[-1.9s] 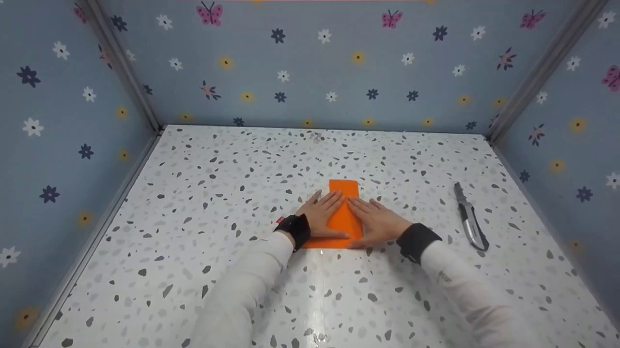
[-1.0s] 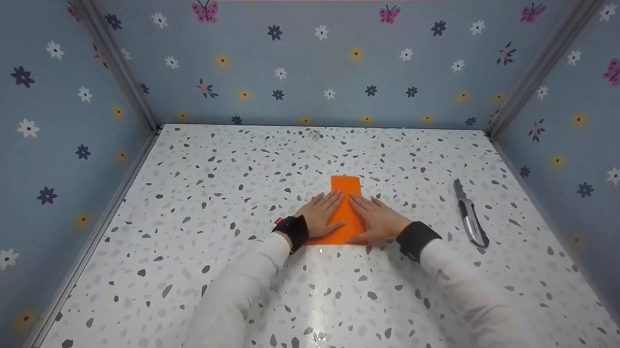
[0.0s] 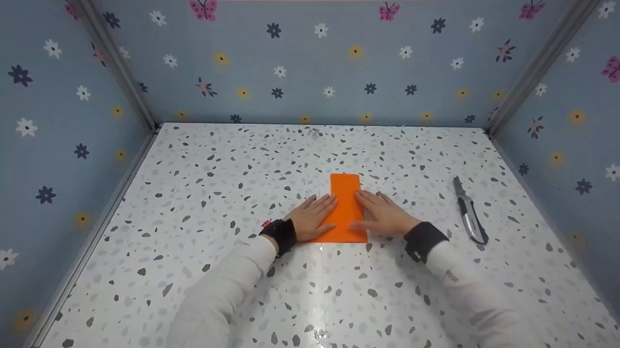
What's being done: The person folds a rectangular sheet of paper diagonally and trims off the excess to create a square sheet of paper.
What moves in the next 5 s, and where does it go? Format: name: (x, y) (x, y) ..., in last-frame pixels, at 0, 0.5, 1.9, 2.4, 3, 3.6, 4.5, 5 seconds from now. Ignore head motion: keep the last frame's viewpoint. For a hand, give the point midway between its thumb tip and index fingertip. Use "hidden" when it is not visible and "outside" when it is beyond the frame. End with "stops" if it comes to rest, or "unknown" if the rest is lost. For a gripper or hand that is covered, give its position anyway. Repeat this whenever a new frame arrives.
black and silver utility knife: (470, 213) (470, 213) (466, 207) (457, 206) (407, 225) (374, 255) stops
right hand: (347, 203) (422, 187) (457, 212) (450, 212) (403, 223) (373, 251) (369, 255) (370, 256)

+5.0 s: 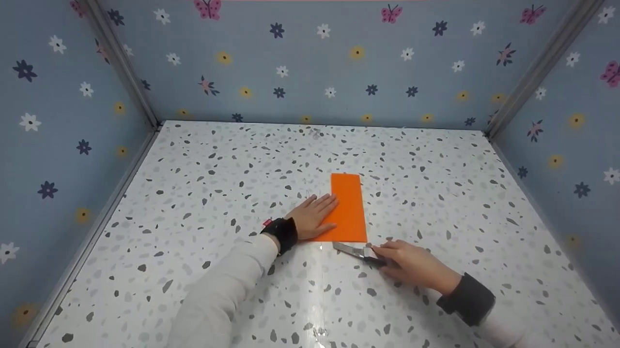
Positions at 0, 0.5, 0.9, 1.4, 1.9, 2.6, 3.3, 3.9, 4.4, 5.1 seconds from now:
black and silver utility knife: (371, 257) (372, 257) (373, 257) (372, 259) (373, 260) (379, 262) (383, 265) (383, 265) (384, 259) (383, 242)
right hand: (370, 255) (371, 256) (371, 256) (371, 259) (370, 260) (375, 267) (378, 273) (378, 273) (378, 264) (376, 245)

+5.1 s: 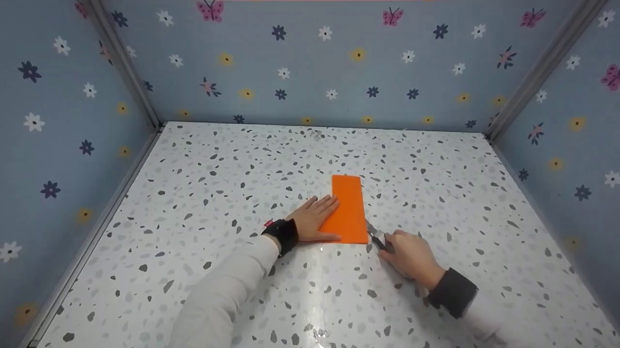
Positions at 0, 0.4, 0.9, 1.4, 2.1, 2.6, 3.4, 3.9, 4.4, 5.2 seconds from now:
black and silver utility knife: (384, 244) (383, 234) (383, 234) (383, 235) (383, 235) (383, 235) (382, 233) (379, 222) (377, 210) (373, 199)
left hand: (333, 214) (332, 215) (333, 215) (335, 207) (343, 197) (342, 194) unknown
right hand: (376, 247) (376, 239) (375, 238) (375, 238) (375, 238) (375, 238) (375, 236) (373, 226) (372, 215) (369, 203)

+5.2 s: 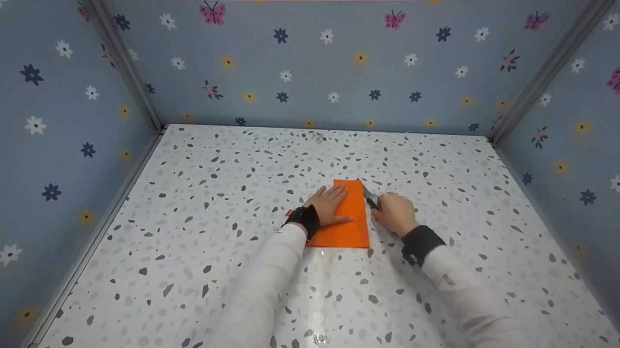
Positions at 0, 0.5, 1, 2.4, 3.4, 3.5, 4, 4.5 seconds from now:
black and silver utility knife: (375, 203) (374, 197) (381, 199) (452, 212) (454, 218) stops
right hand: (371, 207) (369, 203) (377, 206) (442, 217) (350, 217) (346, 217) (338, 215) unknown

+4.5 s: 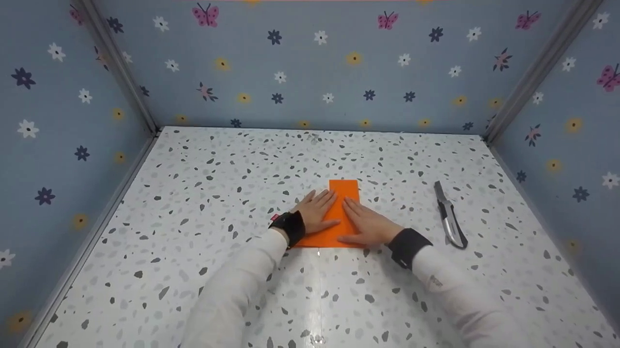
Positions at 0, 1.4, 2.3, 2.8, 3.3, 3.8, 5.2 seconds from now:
orange paper strip: (345, 201) hidden (383, 208) (396, 209) stops
left hand: (331, 204) (315, 222) stops

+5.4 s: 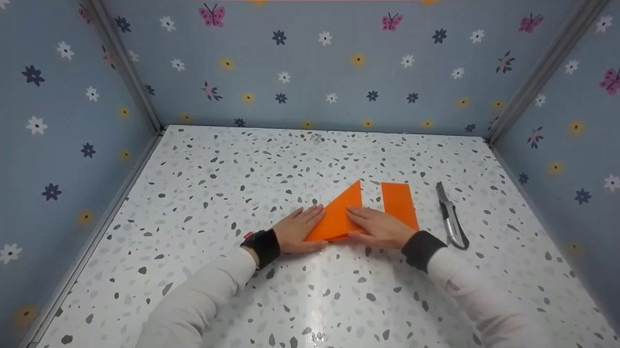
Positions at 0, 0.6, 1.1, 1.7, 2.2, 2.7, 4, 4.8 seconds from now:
left hand: (319, 222) (315, 222) (313, 219) (313, 217) (314, 211) (310, 209) (316, 229) (321, 237)

